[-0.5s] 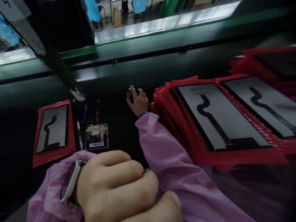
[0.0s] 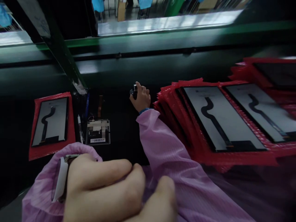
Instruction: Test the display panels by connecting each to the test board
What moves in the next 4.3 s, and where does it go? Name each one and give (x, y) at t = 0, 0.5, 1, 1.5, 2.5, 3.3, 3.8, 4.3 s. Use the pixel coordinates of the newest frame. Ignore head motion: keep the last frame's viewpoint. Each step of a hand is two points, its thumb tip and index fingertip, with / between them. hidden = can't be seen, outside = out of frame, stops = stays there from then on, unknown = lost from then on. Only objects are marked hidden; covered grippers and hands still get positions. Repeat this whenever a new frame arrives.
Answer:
display panel with black ribbon cable: (218, 117) (218, 117) (218, 117) (225, 109) (133, 122) (132, 124) (132, 120) (132, 120)
red bubble-wrap sleeve: (240, 158) (240, 158) (240, 158) (251, 151) (130, 154) (135, 156) stops
blue pen: (87, 106) (87, 106) (87, 106) (87, 106) (87, 106) (87, 106) (90, 103) (106, 95)
right hand: (132, 95)/(136, 82) (133, 93)/(142, 78) (143, 124)/(147, 111) (210, 145)/(213, 141) (154, 149)/(150, 139) (135, 94)/(136, 82) (135, 93)/(139, 80) (127, 97)/(132, 94)

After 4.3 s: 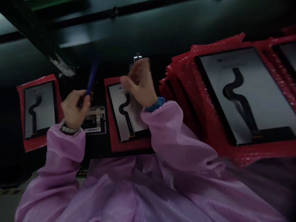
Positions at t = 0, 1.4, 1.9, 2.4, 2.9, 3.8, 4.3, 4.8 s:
blue pen: (92, 77) (130, 120) (129, 125) (133, 122) (160, 132) (179, 137) (173, 145) hidden
left hand: (88, 96)/(89, 96) (125, 127)/(121, 132) (127, 132)/(125, 135) (123, 129)/(123, 131) (113, 120)/(120, 117) (123, 131)/(128, 128) (125, 140)/(130, 138) (124, 139)/(128, 138)
right hand: (119, 78)/(127, 73) (114, 122)/(104, 126) (115, 127)/(111, 130) (118, 131)/(125, 128) (142, 126)/(143, 126) (158, 126)/(161, 129) (145, 141)/(147, 140) outside

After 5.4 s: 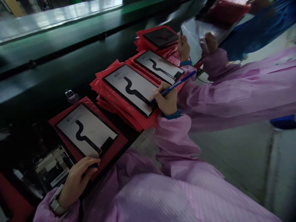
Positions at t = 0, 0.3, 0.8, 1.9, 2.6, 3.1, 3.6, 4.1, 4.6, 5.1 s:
blue pen: (175, 85) (197, 109) (118, 156) (8, 156) (31, 146) stops
orange test board flex cable: (43, 143) (43, 143) (43, 143) (43, 143) (20, 152) (43, 152) (68, 150) (73, 152) (74, 153) hidden
left hand: (96, 166)/(100, 163) (95, 167)/(100, 163) (98, 173)/(103, 167) (10, 165)/(7, 158) (23, 149)/(1, 149) (40, 150)/(44, 145) (67, 151)/(71, 152) (72, 153)/(76, 157) (73, 153)/(76, 158) (76, 151)/(77, 155)
right hand: (152, 89)/(160, 96) (159, 110)/(163, 118) (96, 168)/(100, 175) (76, 130)/(70, 124) (72, 142)/(69, 130) (70, 135)/(70, 142) (75, 150)/(82, 152) (77, 149)/(83, 152) (76, 149)/(82, 152) (76, 152)/(81, 153)

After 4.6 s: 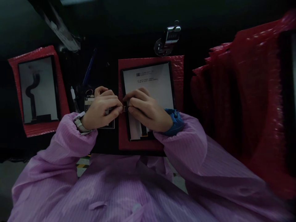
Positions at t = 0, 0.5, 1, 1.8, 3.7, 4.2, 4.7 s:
display panel with black ribbon cable: (148, 99) (148, 99) (148, 99) (148, 99) (103, 112) (119, 99) (124, 97)
orange test board flex cable: (123, 108) hidden hidden (105, 97) hidden hidden hidden
left hand: (122, 107)/(119, 113) (126, 107)/(121, 111) (121, 105)/(118, 105) (103, 121)/(111, 113) (79, 110)/(77, 91) (78, 105)/(91, 108) (89, 106)/(103, 102)
right hand: (129, 107)/(130, 113) (127, 109)/(128, 113) (124, 113)/(125, 112) (167, 123)/(164, 115) (129, 135)/(126, 111) (142, 144)/(156, 104) (134, 140)/(167, 88)

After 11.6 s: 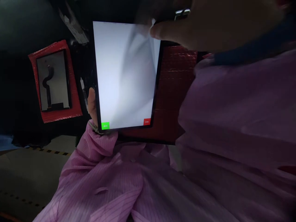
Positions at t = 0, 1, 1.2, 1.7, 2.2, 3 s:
display panel with black ribbon cable: (127, 75) (155, 89) (145, 94) (137, 94) (138, 94) (148, 98)
left hand: (91, 88)/(108, 78) (167, 94)/(172, 74) (141, 90)/(140, 94) (114, 91)/(121, 90) (117, 92)/(122, 92) (111, 112)/(112, 103)

